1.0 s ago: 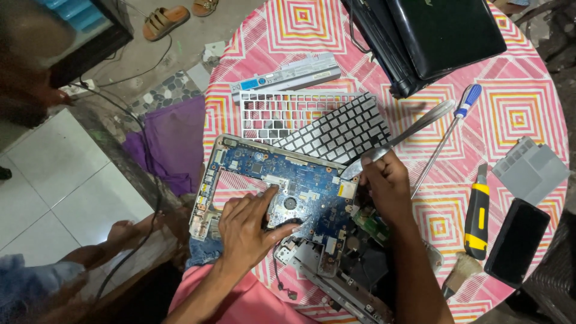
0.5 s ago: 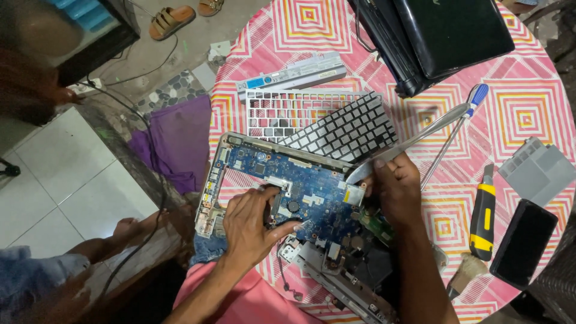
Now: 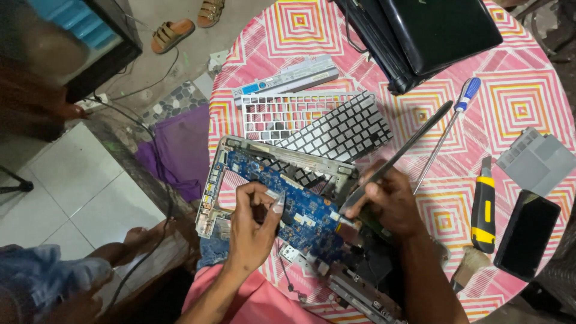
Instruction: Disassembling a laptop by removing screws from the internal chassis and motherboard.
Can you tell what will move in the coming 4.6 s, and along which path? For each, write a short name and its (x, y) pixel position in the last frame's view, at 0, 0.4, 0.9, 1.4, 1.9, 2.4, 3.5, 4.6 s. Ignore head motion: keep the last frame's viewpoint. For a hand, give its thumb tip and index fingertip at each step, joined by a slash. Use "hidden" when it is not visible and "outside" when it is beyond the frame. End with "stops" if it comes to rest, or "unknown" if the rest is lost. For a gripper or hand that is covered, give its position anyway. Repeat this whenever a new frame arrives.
blue laptop motherboard: (295, 203) (243, 243) (204, 173) (259, 172) (261, 174) (267, 175) (283, 163) (285, 190)
silver table knife: (398, 157) (411, 151) (431, 146) (415, 147) (414, 143) (412, 142) (419, 138) (436, 136)
left hand: (278, 204)/(267, 194) (216, 194)/(218, 190) (243, 177)/(253, 164) (293, 195)/(292, 179) (276, 220)/(295, 186) (290, 161)/(303, 154) (299, 168)/(317, 154) (282, 194)/(259, 163)
right hand: (368, 188)/(362, 183) (380, 166)/(373, 160) (397, 155)/(390, 156) (389, 153)/(385, 153) (381, 157)/(381, 152) (377, 160)/(373, 156) (376, 156)/(374, 152) (392, 158)/(391, 156)

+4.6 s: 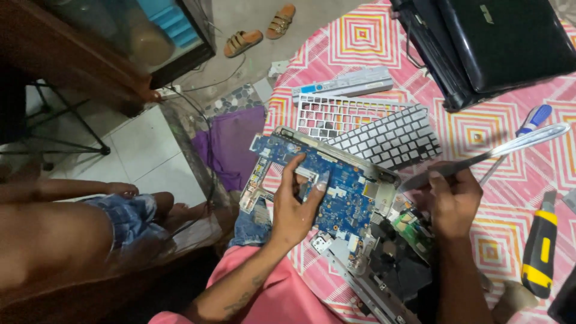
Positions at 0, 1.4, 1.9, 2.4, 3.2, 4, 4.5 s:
blue laptop motherboard: (322, 183) (338, 179) (336, 179) (334, 175) (335, 176) (338, 183) (341, 182)
silver table knife: (486, 156) (487, 155) (461, 153) (448, 153) (448, 151) (451, 148) (561, 150)
left hand: (320, 184)/(302, 154) (338, 231)/(334, 182) (337, 230)/(331, 190) (338, 228)/(329, 187) (332, 224)/(326, 187) (343, 283)/(370, 225) (350, 279)/(371, 226)
right hand: (434, 172)/(434, 170) (432, 172)/(430, 167) (424, 169)/(420, 170) (422, 170)/(418, 172) (420, 171)/(416, 173) (422, 170)/(417, 169) (508, 167)/(499, 160)

